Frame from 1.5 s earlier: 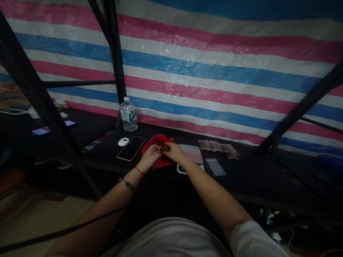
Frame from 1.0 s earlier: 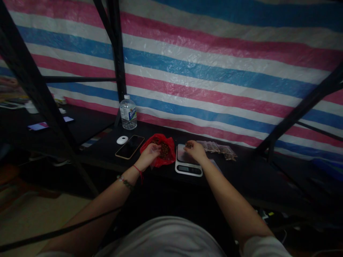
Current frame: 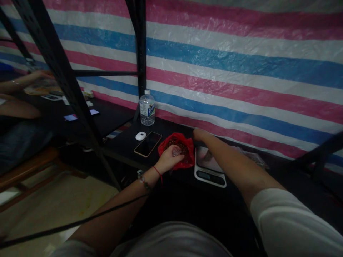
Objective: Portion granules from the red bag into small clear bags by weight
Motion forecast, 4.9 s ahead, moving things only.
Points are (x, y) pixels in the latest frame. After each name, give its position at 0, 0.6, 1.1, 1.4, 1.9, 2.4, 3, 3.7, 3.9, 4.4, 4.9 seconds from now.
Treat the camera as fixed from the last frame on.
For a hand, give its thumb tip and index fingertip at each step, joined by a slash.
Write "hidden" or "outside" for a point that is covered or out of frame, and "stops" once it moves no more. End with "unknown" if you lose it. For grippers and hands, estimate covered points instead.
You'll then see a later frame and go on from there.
small clear plastic cup: (207, 157) (207, 157) (207, 157) (207, 157) (207, 157) (209, 156) (209, 159) (206, 170) (205, 169) (198, 155) (185, 152)
small clear zip bag: (176, 151) (176, 151) (196, 176) (201, 167) (206, 170) (194, 170) (193, 168) (199, 174) (197, 173) (160, 141) (161, 144)
left hand: (183, 155)/(180, 151) (184, 154)/(180, 151) (200, 186)/(200, 168) (195, 169)/(193, 158) (194, 168)/(194, 155) (198, 182)/(199, 167) (200, 177)/(197, 163) (205, 185)/(202, 170) (204, 182)/(202, 170) (170, 140)/(166, 139) unknown

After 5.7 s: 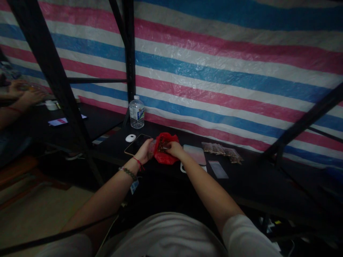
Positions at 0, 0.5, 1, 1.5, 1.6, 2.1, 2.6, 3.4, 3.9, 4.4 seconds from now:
small clear plastic cup: (166, 147) (163, 146) (169, 145) (166, 145) (166, 144) (174, 144) (168, 145) (168, 143) (169, 143) (177, 145)
small clear zip bag: (151, 148) (151, 147) (150, 142) (153, 141) (153, 141) (153, 138) (154, 138) (157, 138) (153, 138) (157, 138)
left hand: (155, 140)/(162, 142) (153, 140)/(161, 142) (152, 135)/(155, 138) (155, 133)/(157, 138) (154, 133)/(157, 138) (153, 129)/(154, 130) unknown
right hand: (166, 152)/(165, 149) (162, 152)/(160, 146) (169, 149)/(168, 147) (164, 149)/(162, 145) (164, 149)/(162, 144) (172, 148)/(172, 141) (169, 149)/(168, 148) (165, 147)/(163, 144) (167, 149)/(167, 143) (176, 149)/(177, 142)

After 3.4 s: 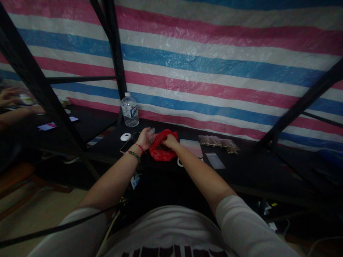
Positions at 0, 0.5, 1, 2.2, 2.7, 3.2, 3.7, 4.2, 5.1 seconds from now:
small clear plastic cup: (164, 139) (165, 139) (173, 140) (173, 142) (185, 140) (195, 146) (197, 149) stops
small clear zip bag: (151, 135) (148, 135) (150, 135) (160, 145) (162, 148) (172, 153) (182, 167) (204, 154) (188, 153)
left hand: (151, 128)/(153, 133) (148, 129)/(151, 133) (149, 126)/(151, 129) (159, 133)/(162, 135) (162, 138)/(164, 138) (178, 152)/(176, 149) (189, 174)/(186, 163) (170, 159)/(170, 150) (182, 162)/(182, 148)
right hand: (161, 143)/(159, 140) (163, 145)/(163, 139) (171, 144)/(172, 138) (171, 146)/(170, 140) (182, 144)/(184, 137) (193, 147)/(197, 141) (185, 167)/(184, 172) (205, 158)/(198, 153) (198, 161)/(192, 153)

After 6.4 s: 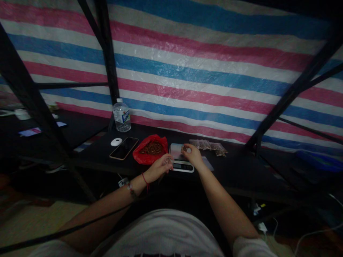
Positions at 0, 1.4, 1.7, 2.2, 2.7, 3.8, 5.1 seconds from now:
small clear zip bag: (167, 163) (162, 170) (160, 168) (164, 175) (178, 166) (176, 163) (176, 171)
left hand: (172, 165)/(173, 161) (163, 158)/(171, 160) (158, 153)/(170, 160) (163, 158)/(175, 171) (179, 172)/(180, 173) (170, 158)/(169, 158) (175, 165)/(175, 167)
right hand: (183, 151)/(183, 145) (183, 158)/(180, 147) (181, 152)/(183, 143) (172, 167)/(172, 168) (179, 162)/(179, 159) (183, 158)/(182, 159) (177, 166)/(175, 167)

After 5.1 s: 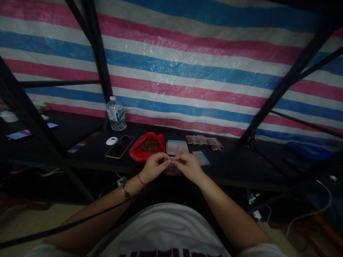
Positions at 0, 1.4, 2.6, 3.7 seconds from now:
small clear zip bag: (172, 166) (212, 150) stops
left hand: (171, 161)/(171, 162) (151, 157)/(152, 151) unknown
right hand: (173, 161)/(171, 162) (216, 148)/(220, 148) (190, 148)/(193, 139) (179, 151)/(179, 144)

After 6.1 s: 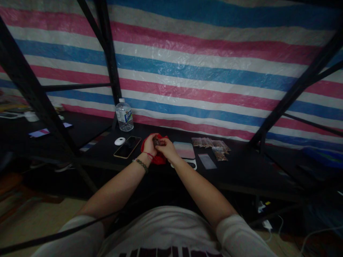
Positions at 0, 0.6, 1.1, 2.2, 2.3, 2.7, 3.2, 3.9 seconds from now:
small clear plastic cup: (160, 143) (163, 142) (165, 142) (162, 144) (162, 144) (163, 142) (169, 141) (189, 146)
right hand: (155, 147)/(158, 142) (158, 146)/(159, 139) (160, 145)/(162, 139) (157, 148)/(157, 144) (158, 147)/(158, 144) (159, 145)/(159, 141) (166, 146)/(167, 139) (186, 149)/(187, 143)

